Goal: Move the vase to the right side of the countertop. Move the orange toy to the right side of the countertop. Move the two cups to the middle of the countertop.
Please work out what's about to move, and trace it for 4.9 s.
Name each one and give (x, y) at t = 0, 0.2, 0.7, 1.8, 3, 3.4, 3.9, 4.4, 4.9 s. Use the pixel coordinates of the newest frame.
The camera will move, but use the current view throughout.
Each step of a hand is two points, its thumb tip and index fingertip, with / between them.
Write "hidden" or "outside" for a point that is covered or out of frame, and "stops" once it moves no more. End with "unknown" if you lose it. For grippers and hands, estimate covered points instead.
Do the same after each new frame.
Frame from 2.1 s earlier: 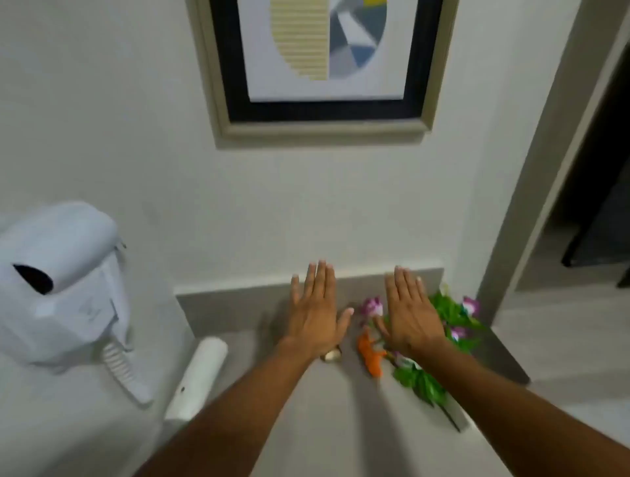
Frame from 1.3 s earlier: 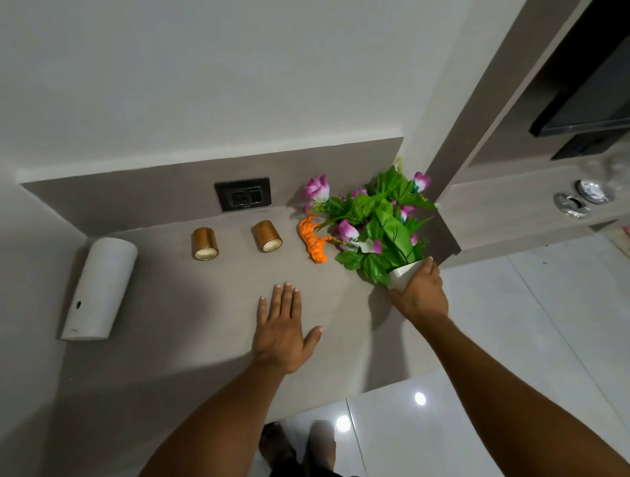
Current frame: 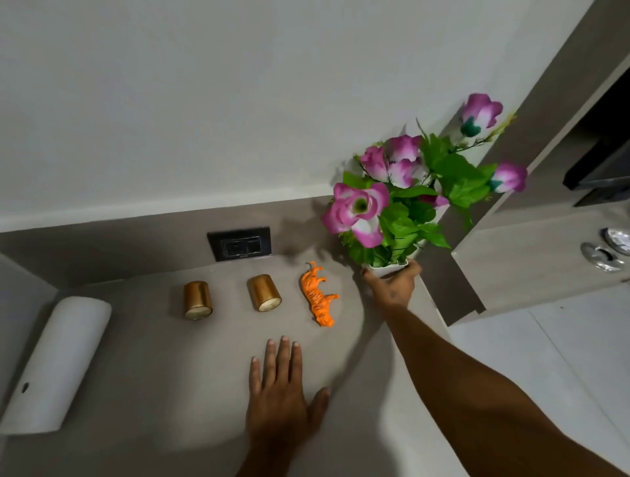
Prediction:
white vase with pink flowers: (399, 214) (401, 216) (392, 227) stops
orange toy tiger: (317, 295) (317, 295) (317, 295) (326, 278) stops
gold candle cup: (198, 300) (198, 300) (198, 300) (198, 300) (203, 282) stops
gold candle cup: (264, 292) (264, 292) (264, 292) (264, 292) (276, 268) stops
white cylindrical air freshener: (57, 365) (57, 365) (57, 365) (57, 365) (57, 365) (57, 365) (57, 365) (62, 354) (49, 273)
left hand: (326, 389)/(294, 349) (327, 387)/(294, 348) (325, 386)/(294, 346) (328, 390)/(295, 348) (216, 287)/(198, 276) (212, 303)/(184, 283) (179, 390)/(153, 363) (77, 409)/(27, 381) (54, 284)/(28, 251)
right hand: (365, 271)/(400, 262) (363, 269)/(401, 261) (350, 350)/(369, 324) (328, 255)/(326, 276) (262, 276)/(278, 263) (269, 299)/(284, 291) (204, 380)/(221, 337) stops

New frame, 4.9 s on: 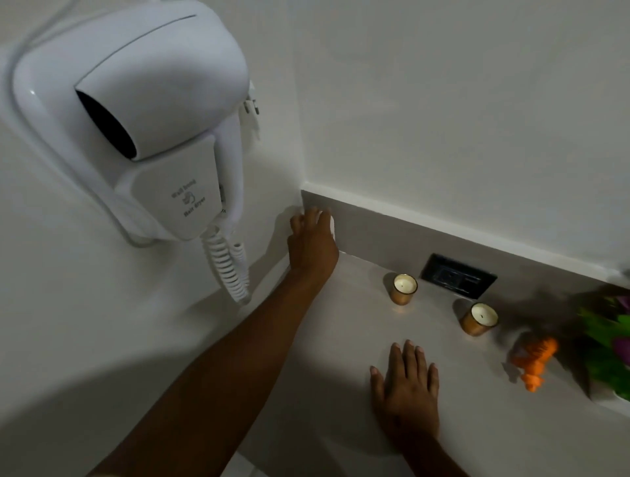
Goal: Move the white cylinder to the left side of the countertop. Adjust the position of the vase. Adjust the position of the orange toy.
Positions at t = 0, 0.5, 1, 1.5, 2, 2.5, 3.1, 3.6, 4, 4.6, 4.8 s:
white vase with pink flowers: (610, 352) (610, 352) (610, 352) (610, 352) outside outside outside stops
white cylindrical air freshener: (325, 231) (326, 231) (317, 231) (308, 231) stops
left hand: (327, 240)/(326, 213) (332, 226)/(324, 204) (328, 231)/(318, 198) (427, 388)/(413, 342) (429, 391)/(415, 341) (430, 388)/(415, 338) (431, 391)/(416, 341) (432, 391)/(418, 340) (411, 336)/(379, 295) (406, 305)/(387, 288) (405, 303)/(386, 284)
right hand: (376, 367)/(398, 342) (375, 366)/(397, 342) (376, 365)/(397, 343) (433, 408)/(445, 388) (593, 381)/outside (603, 376)/outside (558, 379)/(613, 395) (529, 358)/(561, 342) (459, 341)/(495, 334) (461, 324)/(482, 328) (460, 325)/(482, 330)

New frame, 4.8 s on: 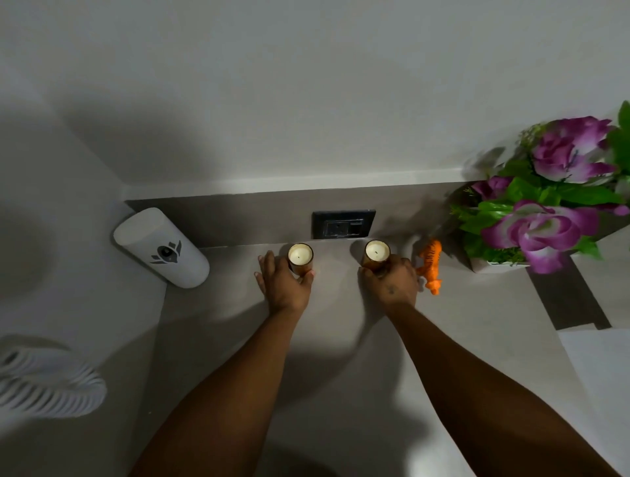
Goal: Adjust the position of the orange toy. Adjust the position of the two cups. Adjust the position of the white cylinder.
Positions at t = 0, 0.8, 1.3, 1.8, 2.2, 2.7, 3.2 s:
white cylindrical air freshener: (162, 249) (162, 249) (162, 249) (154, 244) (152, 240) (152, 231) (160, 243)
left hand: (310, 270)/(284, 259) (311, 276)/(278, 258) (289, 312)/(256, 286) (156, 242)/(150, 216) (160, 236)/(156, 209) (208, 263)/(165, 220) (371, 354)/(347, 312)
right hand: (363, 268)/(382, 261) (362, 272)/(381, 262) (314, 368)/(333, 324) (315, 367)/(333, 326) (314, 367)/(333, 325) (324, 372)/(341, 331) (405, 356)/(432, 327)

